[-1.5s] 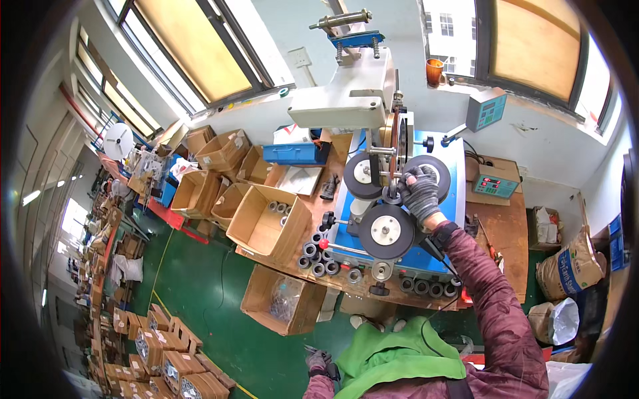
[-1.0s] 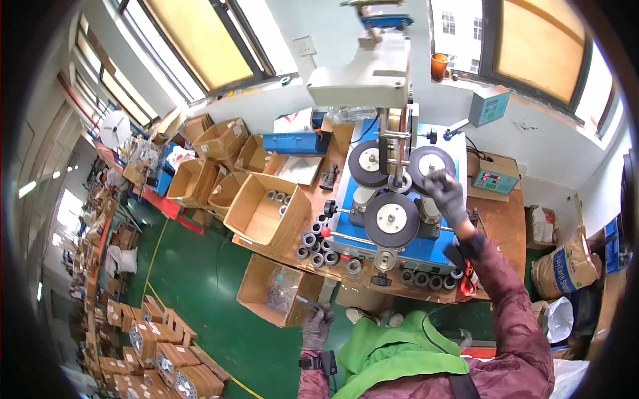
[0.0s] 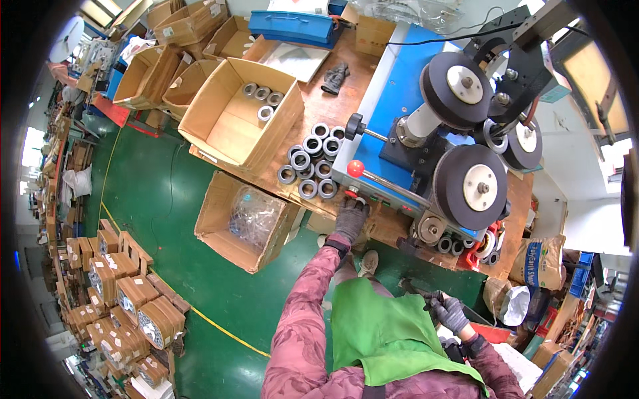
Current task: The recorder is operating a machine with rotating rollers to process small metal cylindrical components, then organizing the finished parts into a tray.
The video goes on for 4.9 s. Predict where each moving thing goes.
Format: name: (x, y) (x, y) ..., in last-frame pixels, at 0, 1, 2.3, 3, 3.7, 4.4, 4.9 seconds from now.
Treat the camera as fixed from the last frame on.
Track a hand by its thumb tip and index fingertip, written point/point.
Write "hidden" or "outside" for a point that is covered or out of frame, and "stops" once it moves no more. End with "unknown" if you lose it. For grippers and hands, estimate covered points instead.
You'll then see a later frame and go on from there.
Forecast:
tape-wrapped metal ring core: (353, 203) (197, 270) (179, 263) (181, 267) (236, 253) (349, 262) (341, 270)
small black snips: (431, 300) (166, 340) (205, 221) (199, 242) (391, 242) (397, 227) (397, 227)
left hand: (362, 216)/(366, 204) (205, 265)/(199, 240) (178, 260)/(185, 259) (181, 268)/(187, 265) (229, 248)/(233, 244) (339, 257)/(338, 249) (332, 266)/(330, 254)
right hand: (433, 302)/(428, 297) (231, 324)/(216, 321) (221, 216)/(231, 220) (215, 233)/(220, 241) (378, 231)/(385, 223) (467, 261)/(474, 258) (466, 271)/(465, 271)

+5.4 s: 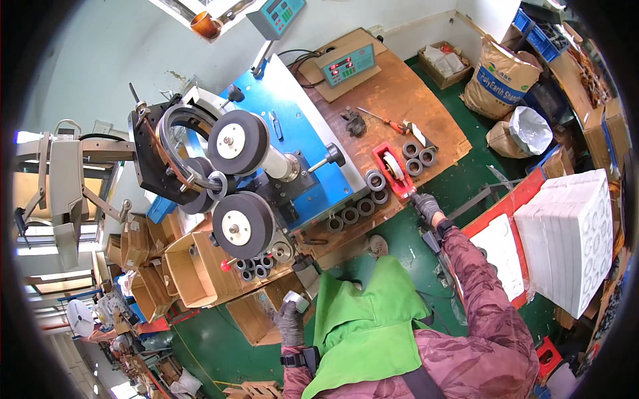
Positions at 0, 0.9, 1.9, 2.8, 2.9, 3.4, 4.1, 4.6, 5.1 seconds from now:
tape-wrapped metal ring core: (296, 302) (294, 294) (281, 308) (314, 259) (317, 261) (308, 279) (313, 301) (319, 294) (325, 284)
left hand: (289, 304)/(293, 298) (295, 298)/(294, 290) (277, 315)/(279, 303) (315, 307)/(305, 289) (309, 317)/(306, 300) (313, 289)/(306, 275) (317, 310)/(312, 297) (323, 303)/(318, 291) (329, 298)/(320, 284)
right hand: (410, 195)/(414, 206) (375, 244)/(376, 239) (284, 306)/(279, 289) (315, 259)/(316, 245) (318, 262)/(315, 249) (350, 267)/(346, 257) (405, 188)/(413, 180) (412, 193)/(422, 186) (423, 218)/(430, 205)

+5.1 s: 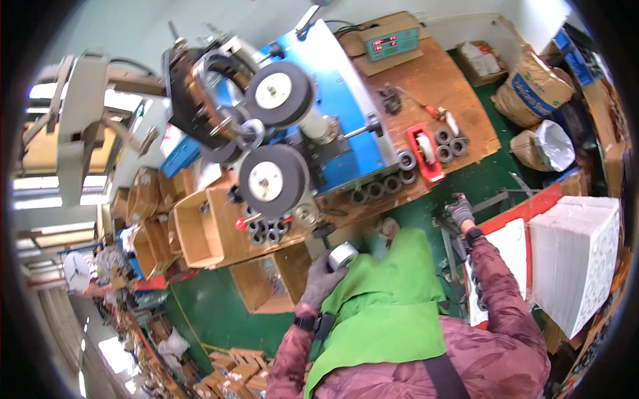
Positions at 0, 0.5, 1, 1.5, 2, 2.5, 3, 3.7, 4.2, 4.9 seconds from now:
tape-wrapped metal ring core: (342, 255) (350, 256) (335, 253) (257, 253) (216, 225) hidden hidden hidden hidden hidden
left hand: (345, 270)/(337, 255) (351, 267)/(349, 247) (346, 266)/(340, 249) (265, 260)/(266, 250) (216, 224)/(218, 225) (199, 209)/(202, 206) (385, 256)/(388, 248) (463, 345)/(465, 341) (477, 327)/(476, 325) (434, 266)/(430, 267)
right hand: (445, 207)/(452, 196) (361, 255)/(359, 233) (345, 257)/(329, 243) (406, 237)/(406, 218) (452, 266)/(457, 257) (407, 284)/(416, 283) (412, 317)/(415, 315) (394, 356)/(387, 354) (386, 352)/(381, 350) (400, 368)/(399, 367)

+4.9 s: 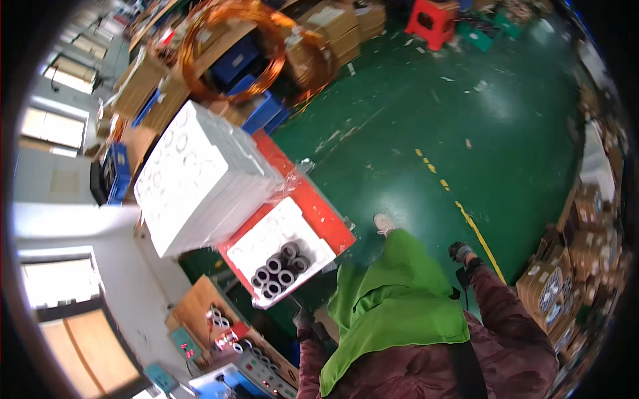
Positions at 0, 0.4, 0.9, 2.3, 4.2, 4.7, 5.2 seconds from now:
left hand: (305, 306)/(307, 307) (347, 333)/(348, 333) (409, 342)/(409, 340) (428, 357)/(430, 356) (386, 369)/(379, 371) (367, 372)/(365, 373) (382, 369)/(377, 370)
right hand: (448, 256)/(449, 256) (414, 178)/(415, 177) (392, 214)/(392, 211) (340, 244)/(337, 238) (305, 284)/(303, 274) (286, 296)/(278, 285) (324, 280)/(319, 272)

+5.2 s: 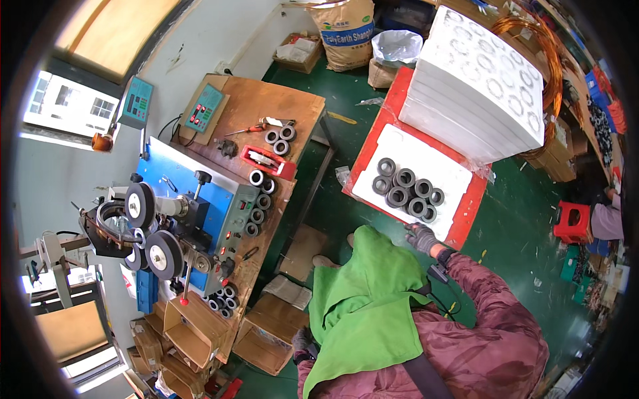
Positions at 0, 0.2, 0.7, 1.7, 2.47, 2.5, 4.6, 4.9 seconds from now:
left hand: (312, 335)/(307, 330) (294, 321)/(293, 318) (300, 325)/(302, 323) (303, 323)/(304, 322) (304, 324)/(302, 322) (303, 322)/(302, 321) (297, 329)/(300, 328) (293, 340)/(290, 338)
right hand: (406, 238)/(406, 228) (412, 232)/(414, 221) (385, 185)/(387, 182) (384, 219)/(384, 211) (389, 226)/(392, 217) (388, 229)/(390, 219) (362, 201)/(370, 179) (367, 198)/(376, 173)

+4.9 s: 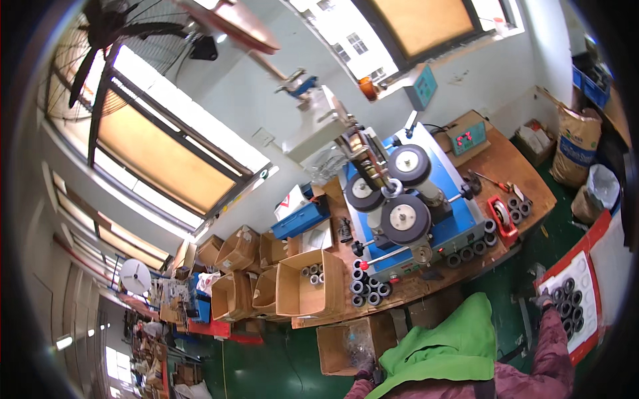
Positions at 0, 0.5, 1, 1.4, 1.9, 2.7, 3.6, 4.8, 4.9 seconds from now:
left hand: (376, 364)/(373, 362) (381, 363)/(379, 362) (380, 354)/(379, 353) (379, 355)/(378, 356) (380, 357)/(379, 361) (382, 356)/(381, 358) (353, 346)/(356, 348) (388, 284)/(400, 282) (387, 285)/(400, 282)
right hand: (529, 301)/(546, 287) (529, 298)/(546, 288) (531, 307)/(531, 296) (529, 306)/(536, 293) (531, 298)/(536, 294) (530, 297)/(547, 289) stops

